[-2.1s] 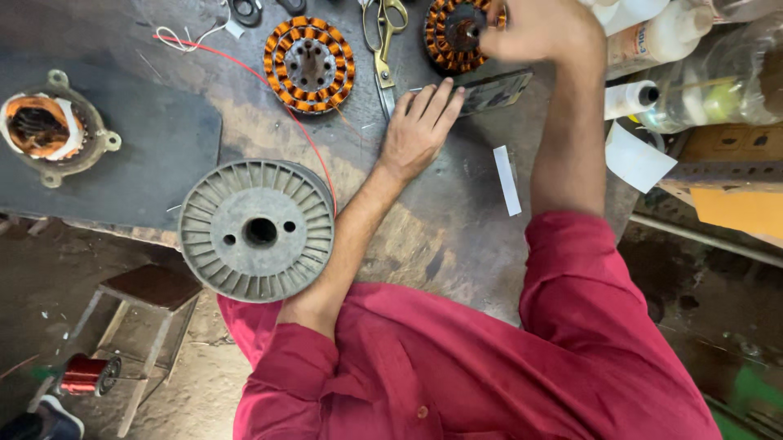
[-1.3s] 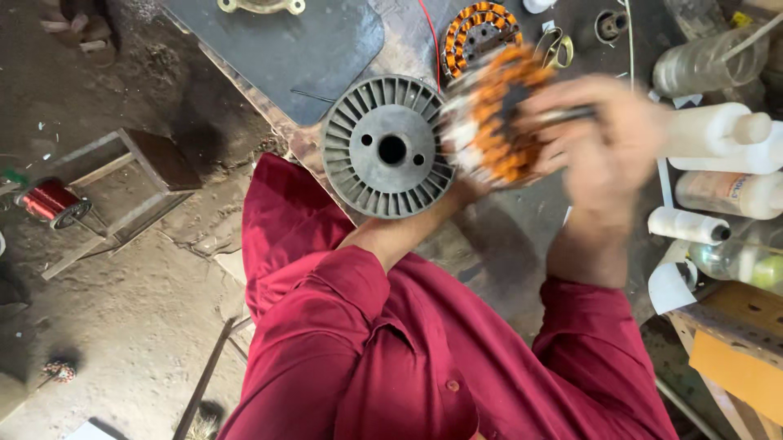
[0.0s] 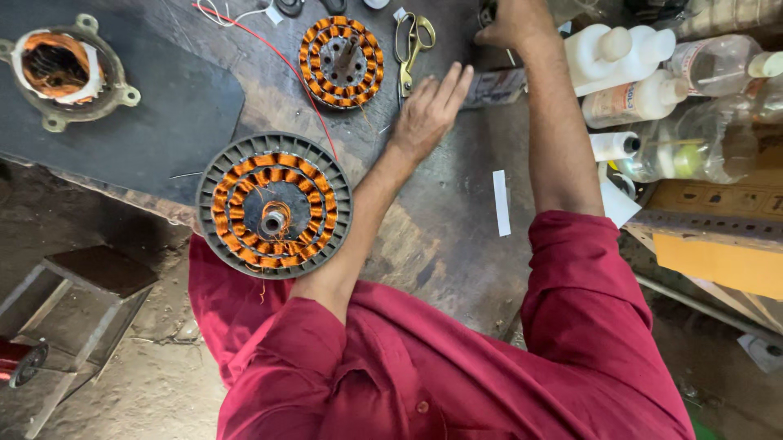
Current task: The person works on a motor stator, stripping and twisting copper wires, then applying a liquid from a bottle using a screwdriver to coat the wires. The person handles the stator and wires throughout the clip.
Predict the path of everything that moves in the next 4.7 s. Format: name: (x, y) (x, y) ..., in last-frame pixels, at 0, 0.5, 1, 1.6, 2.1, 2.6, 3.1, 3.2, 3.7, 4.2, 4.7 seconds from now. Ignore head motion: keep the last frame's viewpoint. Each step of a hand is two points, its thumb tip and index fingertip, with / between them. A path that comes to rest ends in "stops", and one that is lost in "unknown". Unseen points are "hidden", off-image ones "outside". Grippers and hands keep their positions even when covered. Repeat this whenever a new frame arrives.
copper-wound stator with steel shaft: (274, 211) (274, 211) (274, 211) (297, 191) (325, 223) (318, 235) (311, 235) (311, 233) (314, 237) (316, 242) (308, 243)
grey ribbed plastic spool: (274, 207) (274, 207) (274, 207) (294, 214) (326, 241) (317, 248) (308, 243) stops
dark smartphone: (483, 89) (484, 48) (492, 79) stops
bunch of thin copper lead wires: (279, 220) (279, 220) (279, 220) (297, 205) (326, 236) (324, 240) (324, 227) (324, 225) (325, 229) (323, 235) (307, 239)
left hand: (447, 99)/(467, 64) (445, 52)/(470, 5) (485, 159)/(496, 134) (237, 276)/(204, 234) (319, 306)/(262, 236) (327, 358)/(306, 231) (296, 398)/(291, 258) (288, 392)/(286, 259) (297, 326)/(261, 251) (302, 321)/(266, 246) (321, 281)/(266, 238)

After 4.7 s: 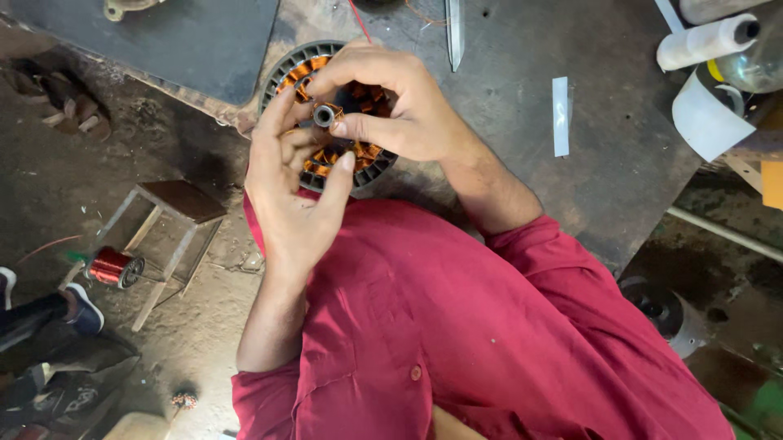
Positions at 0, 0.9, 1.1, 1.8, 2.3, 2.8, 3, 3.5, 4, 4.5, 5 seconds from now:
bunch of thin copper lead wires: (333, 122) (356, 110) (362, 105) (370, 132) (357, 116) (378, 140) (410, 180) (422, 208) (434, 235) (423, 231) (419, 206)
left hand: (343, 159)/(285, 98) (336, 134)/(289, 97) (332, 135)/(283, 91) (347, 162)/(299, 133) (331, 150)/(285, 122) (352, 169)/(327, 157) (392, 221)/(394, 231) (368, 258)/(380, 258) (374, 190)/(383, 168) (390, 204)/(394, 196) (389, 223)/(392, 209)
right hand: (334, 127)/(320, 92) (352, 118)/(328, 77) (348, 117)/(337, 75) (373, 134)/(357, 105) (345, 128)/(329, 70) (355, 133)/(345, 97) (377, 162)/(374, 134) (402, 237)/(391, 217) (418, 270)/(419, 265) (414, 151)/(399, 150) (437, 125)/(432, 113)

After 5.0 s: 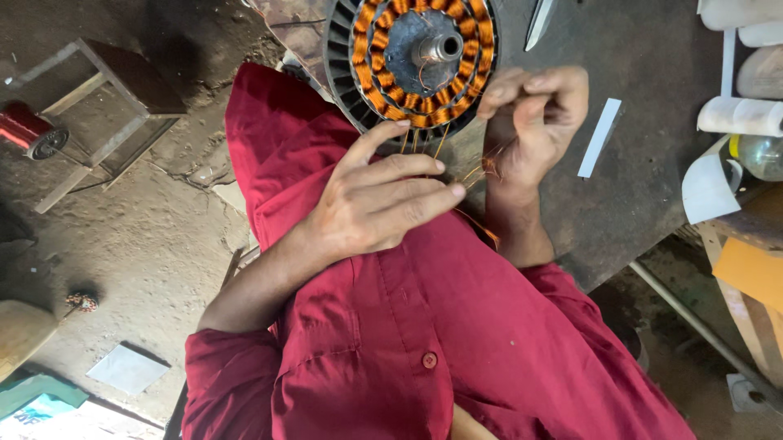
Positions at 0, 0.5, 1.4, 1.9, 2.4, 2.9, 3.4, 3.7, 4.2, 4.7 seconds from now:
bunch of thin copper lead wires: (455, 183) (444, 187) (462, 193) (463, 197) (413, 179) (430, 222) (422, 221) (420, 226) (426, 190) (426, 188)
left hand: (441, 197)/(459, 184) (436, 193)/(430, 183) (441, 184)/(452, 178) (444, 191)/(457, 185) (421, 181)/(420, 180) (430, 219)/(429, 214) (416, 224)/(421, 215) (414, 228)/(419, 221) (434, 253)/(443, 245) (430, 260)/(440, 255)
right hand: (532, 105)/(527, 89) (539, 94)/(525, 81) (499, 203)/(528, 191) (505, 206)/(529, 175) (553, 167)/(571, 156) (497, 129)/(520, 89) (570, 71)/(558, 61) (615, 55)/(611, 41) (508, 172)/(510, 160) (415, 130)/(433, 134)

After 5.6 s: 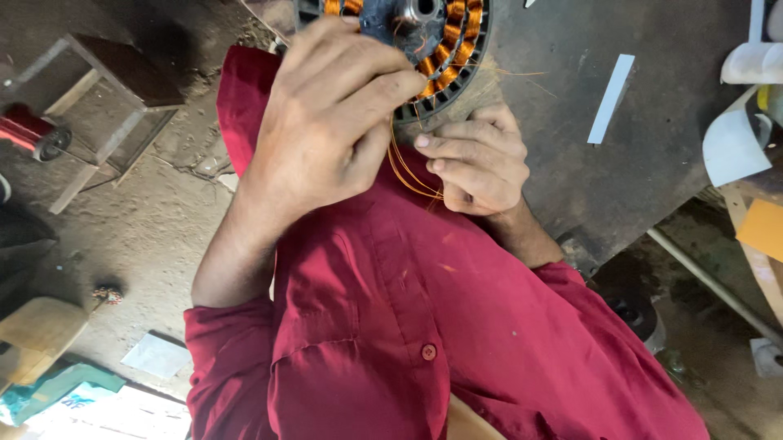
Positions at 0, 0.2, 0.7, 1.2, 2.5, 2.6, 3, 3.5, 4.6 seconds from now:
copper-wound stator with steel shaft: (404, 24) (401, 26) (395, 33) (394, 31) (415, 32) (417, 28) (411, 5) (410, 1) (404, 16)
bunch of thin copper lead wires: (416, 183) (420, 182) (434, 138) (429, 119) (440, 133) (445, 135) (445, 128) (441, 121) (453, 139)
left hand: (381, 115)/(411, 84) (381, 121)/(404, 95) (416, 81)/(401, 85) (410, 77)/(401, 78) (424, 120)/(424, 102) (428, 115)/(423, 104) (430, 85)/(431, 71) (424, 72)/(421, 57) (427, 114)/(432, 87)
right hand: (436, 148)/(442, 163) (440, 151)/(446, 165) (436, 153)/(442, 166) (433, 150)/(443, 159) (440, 155)/(450, 162) (444, 154)/(449, 161) (442, 153)/(447, 159) (432, 137)/(452, 131) (459, 170)/(470, 165)

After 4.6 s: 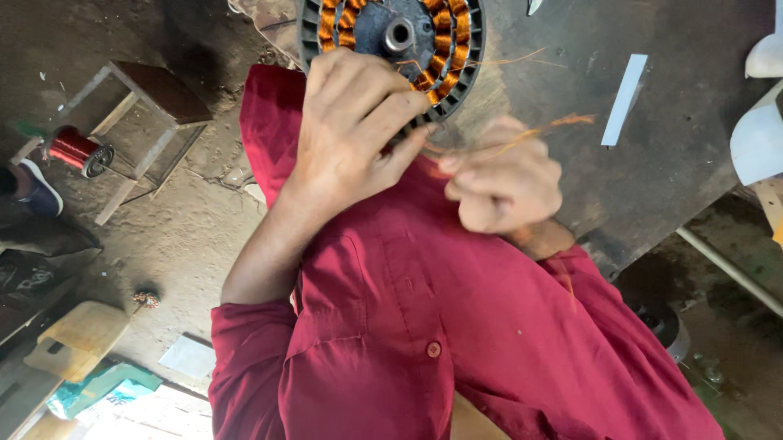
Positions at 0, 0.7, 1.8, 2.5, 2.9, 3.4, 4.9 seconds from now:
copper-wound stator with steel shaft: (394, 37) (398, 51) (392, 55) (395, 55) (391, 46) (394, 50) (401, 40)
bunch of thin copper lead wires: (443, 153) (425, 199) (427, 198) (435, 187) (429, 189) (438, 186) (439, 196)
left hand: (419, 129)/(420, 104) (426, 136)/(416, 135) (413, 122)/(406, 139) (411, 125)/(404, 147) (412, 123)/(412, 136) (412, 127)/(410, 143) (424, 141)/(423, 149)
right hand: (450, 182)/(459, 178) (492, 255)/(485, 184) (499, 246)/(486, 181) (510, 211)/(494, 162) (471, 228)/(470, 170) (500, 211)/(492, 151) (429, 119)/(419, 113)

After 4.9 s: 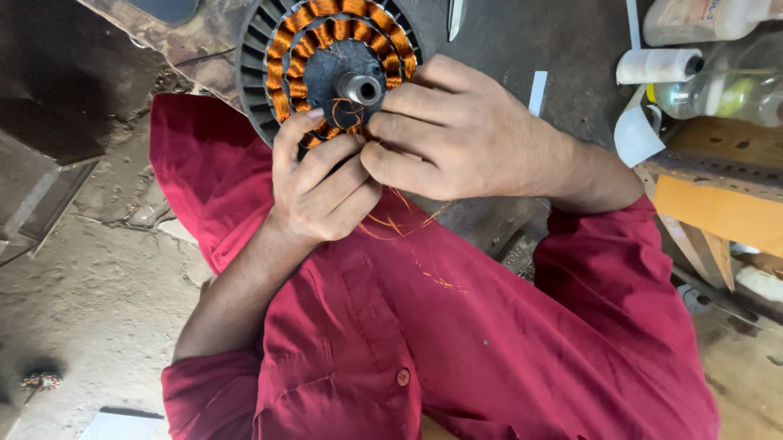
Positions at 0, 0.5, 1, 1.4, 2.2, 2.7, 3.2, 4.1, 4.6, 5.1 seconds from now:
copper-wound stator with steel shaft: (343, 76) (348, 86) (350, 90) (352, 91) (353, 91) (354, 82) (346, 56) stops
bunch of thin copper lead wires: (398, 220) (407, 224) (409, 229) (404, 246) (398, 250) (414, 232) (437, 232) (408, 184) (424, 221) (412, 206)
left hand: (372, 168)/(373, 175) (373, 169)/(380, 175) (377, 169)/(374, 178) (384, 177)/(375, 183) (386, 184)/(382, 184) (375, 170)/(378, 175) (406, 197)/(416, 196) (373, 146)/(376, 107) (399, 192)/(411, 174) (410, 214)/(427, 203)
right hand: (382, 150)/(374, 146) (404, 134)/(393, 136) (413, 135)/(410, 130) (414, 177)/(432, 151) (403, 198)/(439, 146) (462, 134)/(492, 110) (368, 164)/(357, 126) (433, 205)/(420, 208) (479, 204)/(480, 187) (364, 138)/(375, 128)

